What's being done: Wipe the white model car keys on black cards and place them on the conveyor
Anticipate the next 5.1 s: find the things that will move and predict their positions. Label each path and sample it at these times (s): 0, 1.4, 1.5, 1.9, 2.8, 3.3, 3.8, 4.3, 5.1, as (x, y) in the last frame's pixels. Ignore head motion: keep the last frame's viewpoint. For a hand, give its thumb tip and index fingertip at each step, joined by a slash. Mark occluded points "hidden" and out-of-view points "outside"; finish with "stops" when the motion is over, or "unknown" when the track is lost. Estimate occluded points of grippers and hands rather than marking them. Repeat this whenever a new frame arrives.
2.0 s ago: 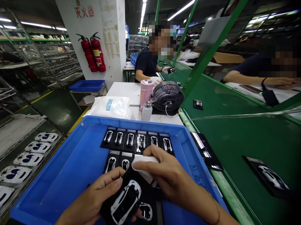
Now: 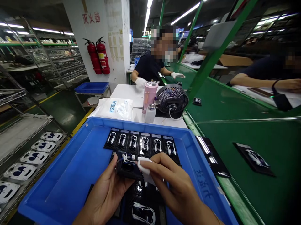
white model car on black card: (128, 164) (125, 161) (123, 160) (105, 150) (114, 153) (134, 163) stops
white wiping cloth: (145, 167) (141, 167) (142, 167) (150, 159) stops
white needle-tip squeeze bottle: hidden hidden hidden (147, 114) (165, 149) (182, 169) (181, 169) (178, 168) (178, 167)
left hand: (121, 156)/(127, 150) (121, 156)/(129, 152) (119, 156)/(126, 152) (102, 150)/(111, 147) (110, 153)/(122, 150) (126, 158)/(136, 156) stops
right hand: (154, 171)/(141, 163) (149, 175)/(135, 164) (151, 171)/(139, 161) (142, 123)/(140, 120) (158, 150)/(157, 142) (182, 170)/(174, 165) (181, 168)/(172, 164) (176, 167)/(169, 163) (175, 164)/(169, 162)

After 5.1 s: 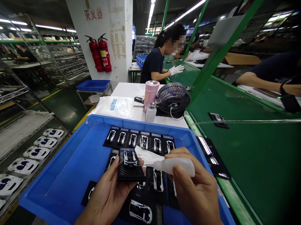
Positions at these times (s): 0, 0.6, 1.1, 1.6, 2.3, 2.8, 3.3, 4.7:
white model car on black card: (130, 161) (127, 161) (115, 158) (111, 154) (124, 162) (299, 205) stops
white model car on black card: (91, 194) (91, 194) (91, 194) (91, 194) (91, 194) (91, 194) (93, 201) hidden
white wiping cloth: (149, 156) (149, 156) (149, 156) (149, 156) (149, 156) (149, 156) (149, 156) (149, 146)
white needle-tip squeeze bottle: (175, 167) (183, 154) (135, 111) (135, 114) hidden hidden hidden hidden
left hand: (123, 156)/(133, 154) (120, 155)/(130, 155) (110, 155)/(118, 151) (106, 150)/(115, 147) (117, 160)/(121, 145) (76, 209)/(97, 171) (77, 199)/(98, 176) unknown
right hand: (173, 163)/(166, 161) (178, 151)/(176, 146) (132, 110)/(134, 108) (132, 111)/(134, 109) (132, 166)/(127, 170) unknown

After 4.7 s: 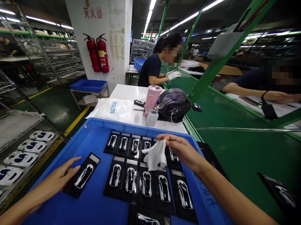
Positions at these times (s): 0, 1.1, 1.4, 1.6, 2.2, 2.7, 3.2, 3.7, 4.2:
white model car on black card: hidden (105, 179) (134, 186) (156, 200) (158, 198) (154, 195) (172, 217) hidden outside
white wiping cloth: (156, 154) (159, 109) (163, 163) (150, 186) (159, 180) (158, 185) (158, 177) (162, 185) (175, 186)
right hand: (165, 140)/(162, 145) (158, 108)/(158, 106) (169, 153)/(156, 144) (163, 192)/(148, 183) (168, 185)/(153, 175) (172, 191)/(155, 185) (172, 181)/(155, 174) (171, 187)/(151, 186) (180, 185)/(165, 189)

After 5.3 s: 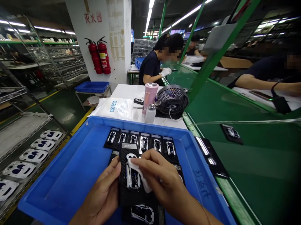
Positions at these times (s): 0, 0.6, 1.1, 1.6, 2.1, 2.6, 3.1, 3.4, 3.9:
white model car on black card: (132, 173) (126, 164) (127, 165) (123, 161) (122, 160) (121, 160) (121, 161) (123, 162) (125, 163)
white wiping cloth: (140, 172) (146, 167) (141, 170) (151, 184) (150, 195) (152, 195) (151, 195) (152, 198) (154, 201)
left hand: (122, 162)/(125, 151) (120, 157)/(128, 154) (120, 158)/(127, 154) (117, 156)/(126, 155) (116, 157)/(124, 153) (117, 157)/(120, 149) (116, 157)/(119, 150) (117, 157)/(123, 153) (120, 160)/(130, 157)
right hand: (146, 169)/(131, 161) (155, 166)/(142, 158) (146, 174)/(131, 167) (152, 162)/(147, 170) (138, 168)/(137, 177) (139, 164)/(140, 179) (139, 164)/(137, 177) (138, 166)/(139, 181) (136, 173)/(142, 188)

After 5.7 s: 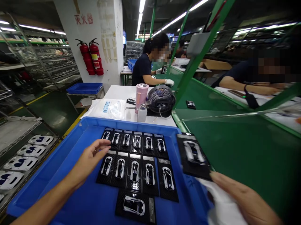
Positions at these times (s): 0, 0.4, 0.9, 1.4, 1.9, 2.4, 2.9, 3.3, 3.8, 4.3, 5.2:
white model car on black card: hidden (141, 161) (136, 165) (135, 164) (123, 161) (105, 149) (101, 147) (119, 158) (126, 163) stops
white wiping cloth: hidden (167, 213) (160, 210) (155, 205) (163, 196) (151, 154) stops
white needle-tip squeeze bottle: hidden hidden hidden hidden hidden (130, 113) (128, 112) (164, 152) (166, 161) (161, 159) (161, 158)
left hand: (109, 147)/(110, 142) (132, 158)/(140, 159) (129, 165)/(131, 165) (128, 165)/(131, 164) (118, 161)/(116, 158) (101, 150)/(105, 143) (97, 148)/(102, 143) (113, 157)/(120, 154) (121, 161)/(129, 157) stops

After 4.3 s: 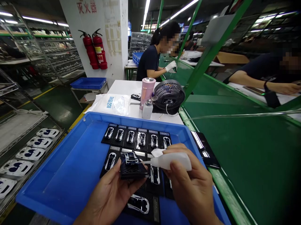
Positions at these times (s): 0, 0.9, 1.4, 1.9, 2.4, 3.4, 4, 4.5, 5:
white model car on black card: (131, 162) (131, 162) (130, 161) (126, 161) (109, 149) (130, 160) outside stops
white model car on black card: (109, 133) (109, 133) (109, 133) (109, 133) (109, 133) (109, 133) (109, 133) (105, 132) (102, 131)
white wiping cloth: (158, 153) (158, 153) (158, 153) (158, 153) (158, 153) (158, 153) (158, 153) (171, 163) (167, 152)
white needle-tip squeeze bottle: (173, 161) (172, 161) (176, 160) (145, 113) (134, 110) hidden hidden hidden hidden
left hand: (125, 160)/(136, 157) (125, 159)/(137, 157) (124, 158)/(135, 156) (121, 158)/(128, 156) (105, 147)/(112, 143) (122, 160)/(128, 150) (108, 134)/(105, 127) (106, 134)/(103, 126) (102, 137)/(100, 123)
right hand: (170, 158)/(165, 157) (170, 158)/(164, 157) (174, 156)/(167, 155) (140, 116)/(140, 111) (130, 108)/(132, 106) (143, 165)/(141, 155) unknown

